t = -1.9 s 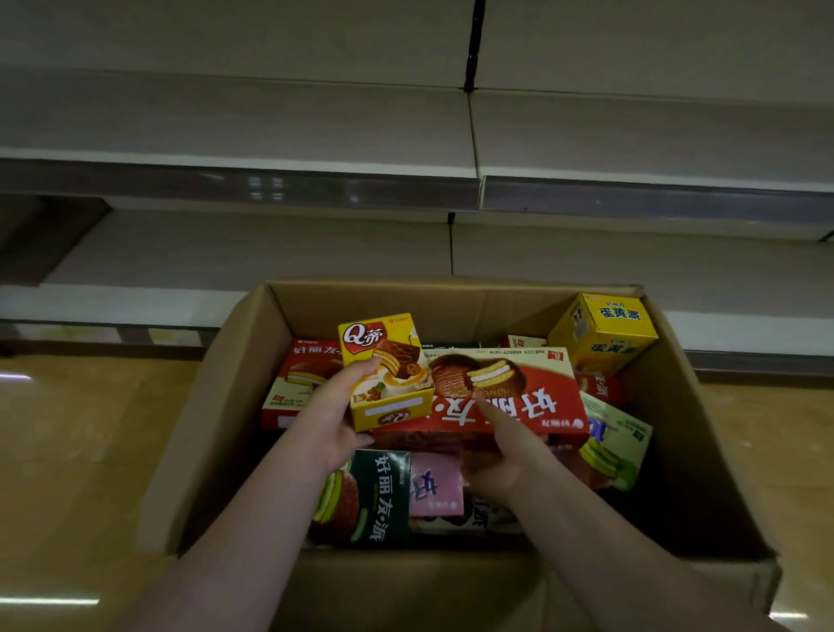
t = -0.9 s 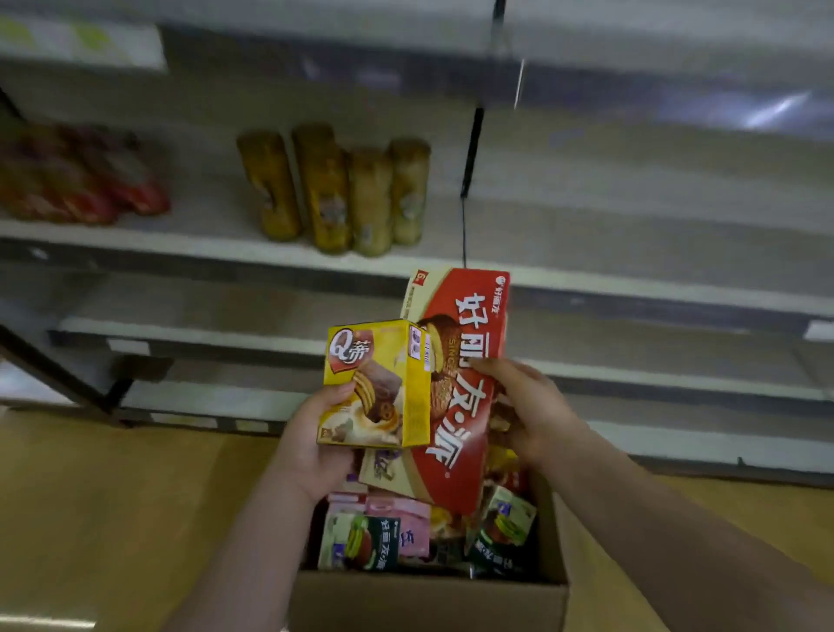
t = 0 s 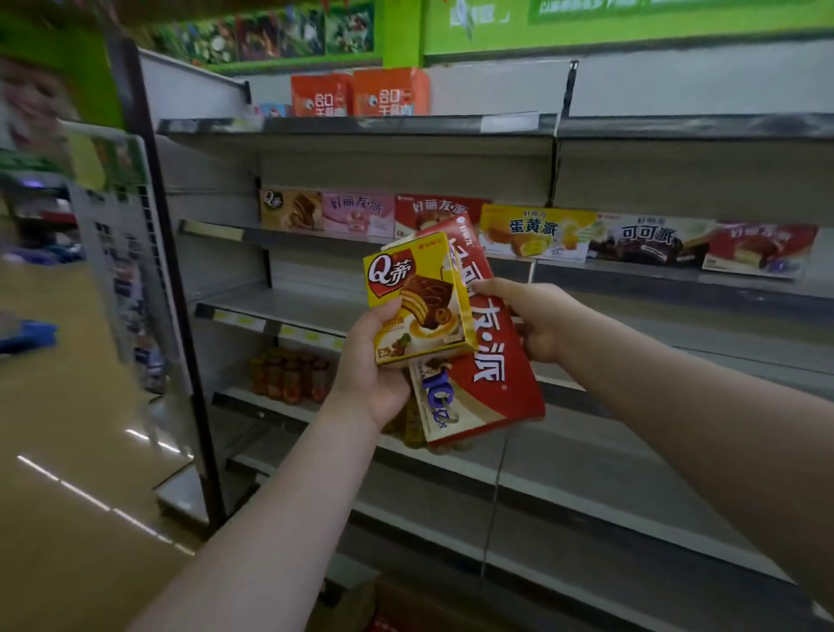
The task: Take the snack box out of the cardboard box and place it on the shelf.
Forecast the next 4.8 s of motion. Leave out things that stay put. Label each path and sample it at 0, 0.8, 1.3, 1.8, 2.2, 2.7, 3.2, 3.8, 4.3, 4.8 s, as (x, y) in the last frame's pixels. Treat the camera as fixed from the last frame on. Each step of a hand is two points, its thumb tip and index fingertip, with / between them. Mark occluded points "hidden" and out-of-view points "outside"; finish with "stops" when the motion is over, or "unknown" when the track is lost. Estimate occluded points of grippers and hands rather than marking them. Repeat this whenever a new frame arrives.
small yellow Q-Ti cake box: (417, 298) (266, 198) (293, 173) (326, 177) (351, 189) (351, 211) (339, 202) stops
large red Choco Pie box: (469, 339) (326, 234) (410, 199) (411, 212) (419, 221) (421, 223) (414, 220) (426, 217) (428, 217) (418, 214)
left hand: (409, 303)/(435, 299) (306, 213)/(331, 219) (317, 180)/(313, 180) (357, 187)/(335, 183) (377, 201)/(369, 208) (371, 216)/(353, 211) (395, 220)/(376, 206) (410, 223)/(393, 208) (416, 226)/(404, 215) (374, 204)/(365, 181)
right hand: (467, 289)/(484, 302) (377, 256)/(394, 273) (456, 194)/(468, 197) (458, 202)/(466, 203) (465, 214)/(473, 205) (461, 227)/(483, 201) (466, 246)/(474, 241) (483, 240)/(481, 240) (478, 242)/(483, 235) (429, 239)/(435, 238)

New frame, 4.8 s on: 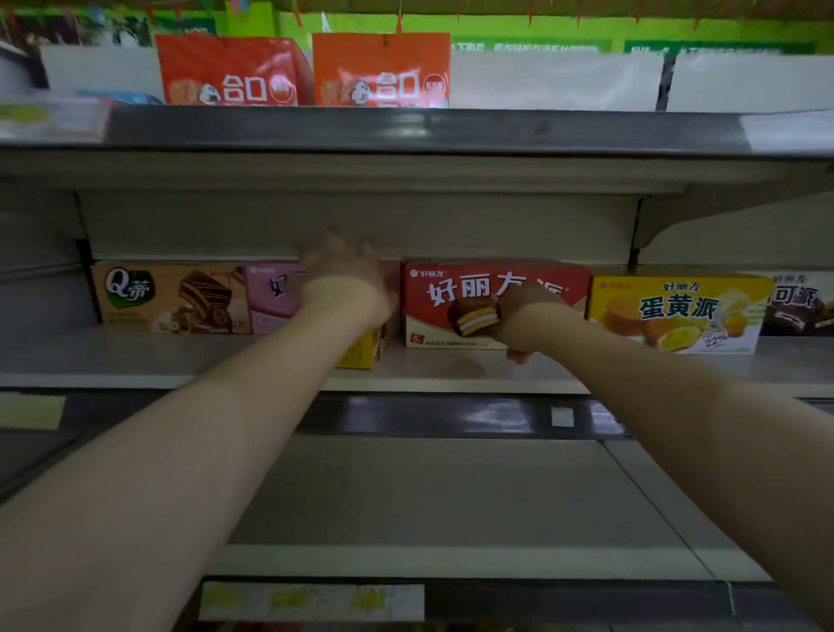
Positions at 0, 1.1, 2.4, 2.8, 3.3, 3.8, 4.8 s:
small yellow Q-Ti cake box: (361, 349) outside hidden outside outside outside outside
left hand: (391, 290)/(359, 244) outside/(794, 614) unknown
right hand: (500, 343)/(508, 338) outside unknown

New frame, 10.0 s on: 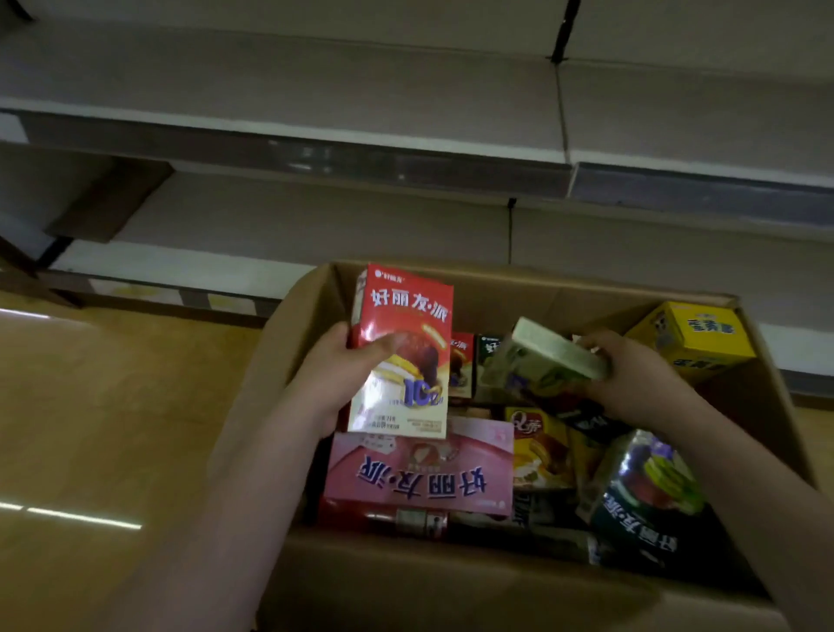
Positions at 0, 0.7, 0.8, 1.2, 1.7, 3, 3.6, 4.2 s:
small red Choco Pie box: (403, 352) (449, 371) (440, 368) (468, 357) hidden hidden hidden hidden
dark green matcha pie box: (545, 361) (510, 376) (501, 376) (543, 362) hidden hidden hidden hidden
left hand: (404, 337)/(391, 330) (453, 353)/(439, 359) (438, 354)/(426, 355) (476, 338)/(452, 342) unknown
right hand: (569, 383)/(575, 347) (528, 431)/(515, 388) (541, 424)/(550, 342) (584, 380)/(576, 375) unknown

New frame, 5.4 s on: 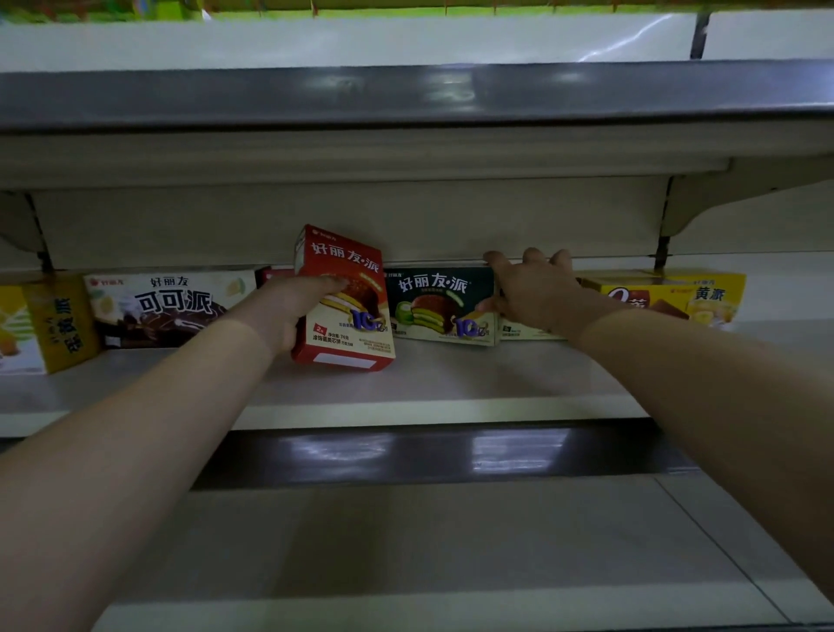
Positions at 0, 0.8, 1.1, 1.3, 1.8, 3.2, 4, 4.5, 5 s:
small red Choco Pie box: (343, 300) (344, 301) (346, 301) (344, 302) (371, 290) (323, 311) (324, 309) (296, 317) (296, 317)
left hand: (354, 288)/(344, 291) (354, 289)/(342, 292) (354, 288)/(342, 296) (351, 288)/(337, 298) (348, 334)/(360, 275) (275, 311)/(269, 287) (276, 329)/(268, 294) (121, 351)/(139, 345) outside
right hand: (474, 300)/(489, 252) (493, 287)/(490, 254) (485, 293)/(488, 254) (475, 292)/(502, 247) (411, 268)/(408, 283) (362, 306)/(370, 285) (369, 305)/(384, 290) (284, 340)/(283, 352) outside

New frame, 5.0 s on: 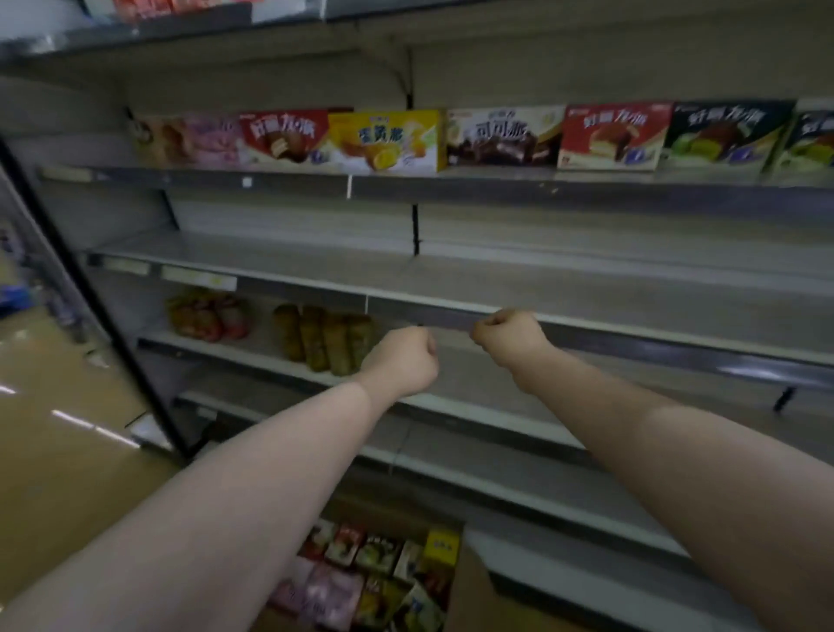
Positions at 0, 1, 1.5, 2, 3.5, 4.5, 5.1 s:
pink strawberry pie box: (319, 593) (319, 593) (319, 593) (315, 593) (322, 541) (320, 539) (337, 553)
dark green matcha pie box: (417, 612) (417, 612) (417, 612) (417, 612) (417, 612) (417, 612) (413, 630)
left hand: (428, 354)/(436, 359) (291, 476)/(297, 476) unknown
right hand: (476, 333)/(484, 340) (337, 500)/(334, 500) (324, 568)/(321, 561) (347, 595)/(351, 597) (313, 555)/(329, 518) (360, 544)/(381, 530) (394, 620)/(442, 629)

